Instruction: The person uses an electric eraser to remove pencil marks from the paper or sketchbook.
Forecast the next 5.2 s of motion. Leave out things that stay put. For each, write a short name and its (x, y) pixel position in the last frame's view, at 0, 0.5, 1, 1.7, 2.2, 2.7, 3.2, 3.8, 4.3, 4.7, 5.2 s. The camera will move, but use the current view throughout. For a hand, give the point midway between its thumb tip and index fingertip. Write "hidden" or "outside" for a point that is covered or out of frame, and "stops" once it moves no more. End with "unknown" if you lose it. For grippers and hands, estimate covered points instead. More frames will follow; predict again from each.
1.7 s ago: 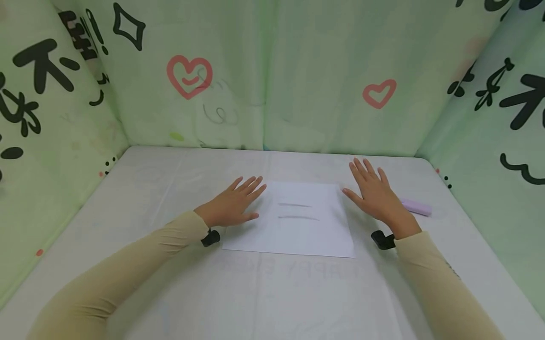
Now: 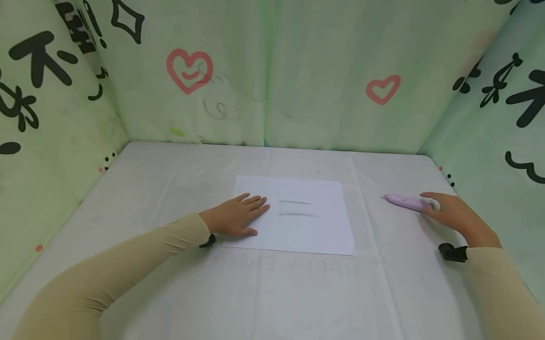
lilac electric eraser: (407, 202) (406, 202) (405, 201) (402, 195) (382, 191) (354, 193) (343, 189) (337, 187) (331, 185) stops
right hand: (423, 201) (410, 200) (407, 201) (404, 196) (385, 190) (360, 193) (347, 190) (341, 188) (335, 187) stops

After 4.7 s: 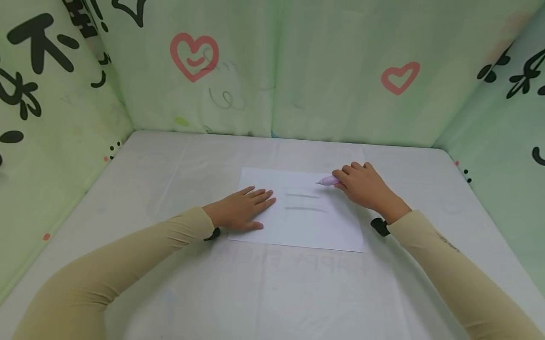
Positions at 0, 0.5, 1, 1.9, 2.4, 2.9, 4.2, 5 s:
lilac electric eraser: (336, 179) (338, 179) (337, 179) (338, 182) (340, 190) stops

